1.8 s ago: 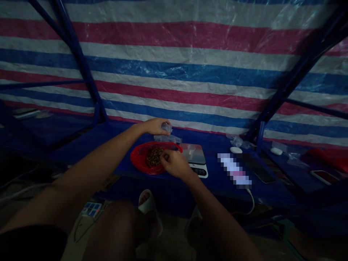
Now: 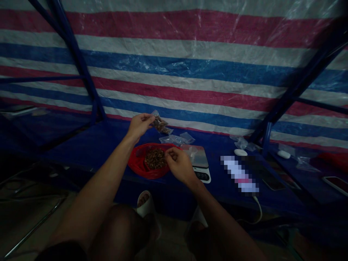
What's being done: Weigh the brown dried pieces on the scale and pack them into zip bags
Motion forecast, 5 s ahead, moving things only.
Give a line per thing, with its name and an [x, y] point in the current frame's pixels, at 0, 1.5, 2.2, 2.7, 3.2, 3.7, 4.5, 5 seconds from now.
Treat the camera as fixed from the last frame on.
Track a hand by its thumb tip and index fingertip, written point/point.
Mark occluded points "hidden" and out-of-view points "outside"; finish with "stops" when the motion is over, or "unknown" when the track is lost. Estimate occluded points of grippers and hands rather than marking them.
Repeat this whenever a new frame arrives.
small clear zip bag: [158, 123] [156, 154] [159, 156] [157, 158] [154, 151] stops
left hand: [157, 118]/[155, 118] [162, 156]/[160, 158] [154, 155]/[155, 147] [164, 165]/[164, 148] [156, 156]/[157, 150] [149, 154]/[152, 147] [147, 151]/[151, 150] [149, 154]/[153, 149]
right hand: [165, 154]/[163, 157] [162, 152]/[161, 155] [162, 153]/[163, 156] [160, 154]/[164, 153] [169, 150]/[170, 147] [168, 152]/[167, 150] [167, 155]/[165, 153] [165, 156]/[164, 154]

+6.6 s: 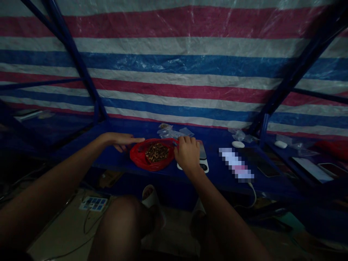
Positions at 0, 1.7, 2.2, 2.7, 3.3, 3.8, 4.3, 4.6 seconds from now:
small clear zip bag: [165, 126] [165, 126] [165, 126] [165, 126] [168, 126] [162, 126] [153, 125] [160, 144]
right hand: [177, 146]/[179, 141] [159, 166]/[157, 149] [161, 162]/[157, 148] [161, 157]/[160, 144] [160, 151]/[159, 154] [161, 149]/[160, 154] [165, 139]/[166, 140] [158, 140]/[163, 144]

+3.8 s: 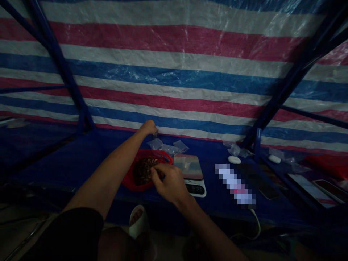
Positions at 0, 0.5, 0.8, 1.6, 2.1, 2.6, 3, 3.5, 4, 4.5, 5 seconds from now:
small clear zip bag: [155, 140] [143, 143] [151, 166] [144, 165] [144, 168] [144, 154] [143, 158] [143, 160] [142, 158] [139, 161] [139, 157]
right hand: [152, 170]/[151, 176] [157, 161]/[158, 160] [148, 163]/[154, 165] [147, 168]/[149, 168] [152, 166]/[154, 166] [156, 154]/[155, 150] [166, 159]/[166, 159] [169, 158]/[168, 155] [164, 150]/[164, 155] [161, 151]/[160, 141] [148, 165]/[148, 157]

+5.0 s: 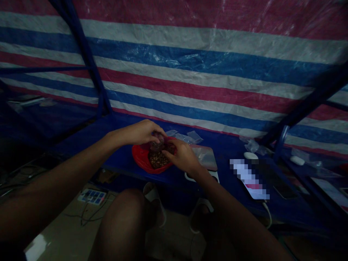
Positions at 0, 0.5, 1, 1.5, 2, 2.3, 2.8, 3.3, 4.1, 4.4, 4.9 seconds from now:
small clear zip bag: [157, 143] [161, 145] [162, 144] [165, 140] [165, 141] [163, 140] [161, 141] [163, 141] [163, 130] stops
left hand: [159, 142]/[166, 142] [162, 141]/[169, 140] [166, 141]/[171, 137] [163, 140]/[164, 132] [165, 147]/[165, 136] [163, 146]/[162, 138] [160, 143]/[162, 142] [162, 142]/[161, 142] [162, 125]/[157, 122] [162, 128]/[162, 130] [177, 134]/[177, 132]
right hand: [164, 151]/[164, 144] [165, 148]/[162, 148] [166, 146]/[161, 143] [169, 140]/[167, 140] [168, 140]/[167, 140] [167, 141]/[166, 140] [167, 141]/[166, 136] [168, 140]/[168, 134] [218, 163]/[221, 158] [214, 178]/[215, 166] unknown

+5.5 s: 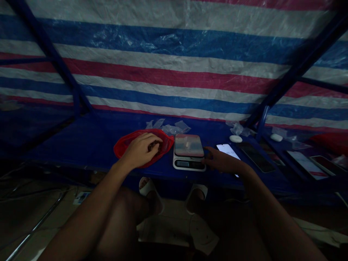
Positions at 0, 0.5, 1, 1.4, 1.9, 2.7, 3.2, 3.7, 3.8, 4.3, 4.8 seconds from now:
pinch of brown dried pieces: hidden hidden hidden hidden hidden hidden hidden hidden hidden [157, 132] [187, 129]
left hand: [160, 145]/[162, 143] [165, 154]/[161, 139] [167, 144]/[160, 133] [160, 148]/[164, 145] [168, 151]/[168, 144] [154, 146]/[156, 141] [146, 131]/[150, 129] [146, 131]/[149, 131] [145, 130]/[149, 132] [146, 131]/[150, 131] [149, 131]/[151, 132]
right hand: [199, 161]/[195, 153] [201, 162]/[196, 154] [201, 162]/[194, 153] [199, 163]/[192, 151] [200, 163]/[196, 151] [193, 142]/[191, 140] [151, 150]/[146, 144] [153, 139]/[150, 139] [153, 137]/[150, 138] [158, 135]/[156, 137] [187, 132]/[183, 133]

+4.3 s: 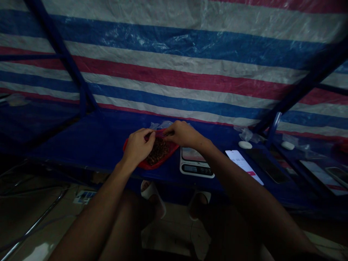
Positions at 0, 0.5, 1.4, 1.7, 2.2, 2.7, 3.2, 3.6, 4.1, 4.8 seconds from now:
pinch of brown dried pieces: [166, 135] [197, 133] [197, 140] [197, 140] [196, 141] [195, 143] [195, 147] stops
left hand: [154, 133]/[158, 133] [158, 133]/[159, 134] [159, 135]/[160, 137] stops
right hand: [167, 138]/[164, 139] [197, 136]/[192, 137] [197, 143]/[194, 143] [198, 143]/[194, 144] [198, 143]/[192, 142] [196, 142]/[192, 140] [196, 135]/[191, 138] [194, 132]/[190, 131] [188, 140]/[187, 138] [186, 140]/[184, 140]

